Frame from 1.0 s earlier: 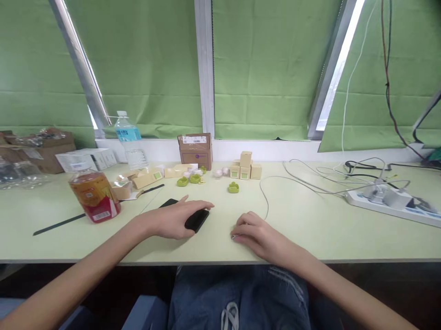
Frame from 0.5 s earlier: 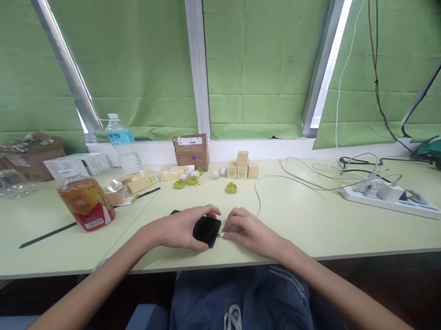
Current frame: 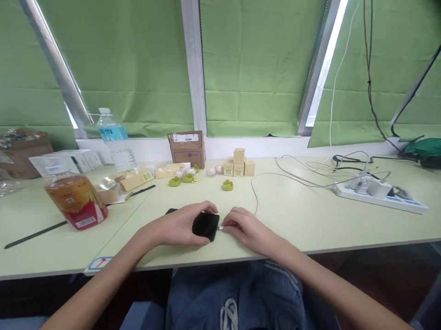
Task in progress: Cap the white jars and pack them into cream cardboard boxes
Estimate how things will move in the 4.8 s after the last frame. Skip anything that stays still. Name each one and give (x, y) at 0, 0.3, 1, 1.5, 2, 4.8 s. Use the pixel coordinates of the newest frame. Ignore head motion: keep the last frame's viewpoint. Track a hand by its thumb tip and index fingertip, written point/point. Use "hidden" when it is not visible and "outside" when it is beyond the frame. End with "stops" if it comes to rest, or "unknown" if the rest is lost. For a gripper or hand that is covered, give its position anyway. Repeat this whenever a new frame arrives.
black smartphone: (200, 224) (200, 224) (201, 223) (203, 223) (202, 222) (280, 184)
left hand: (207, 241)/(217, 218) (208, 241)/(216, 219) (208, 241)/(214, 222) (210, 241)/(214, 221) (211, 242)/(214, 221) (294, 198)/(279, 181)

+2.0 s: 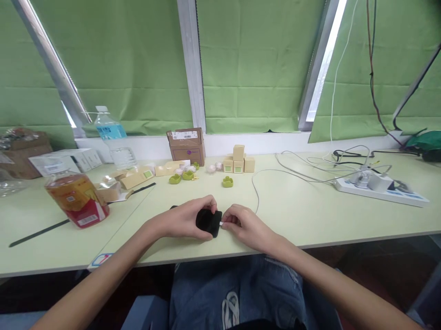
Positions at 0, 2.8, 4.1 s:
black smartphone: (202, 219) (280, 180) (295, 181)
white charging cable: (258, 199) hidden (345, 241)
left hand: (211, 239)/(213, 218) (293, 194)/(278, 177) (188, 173)/(188, 172)

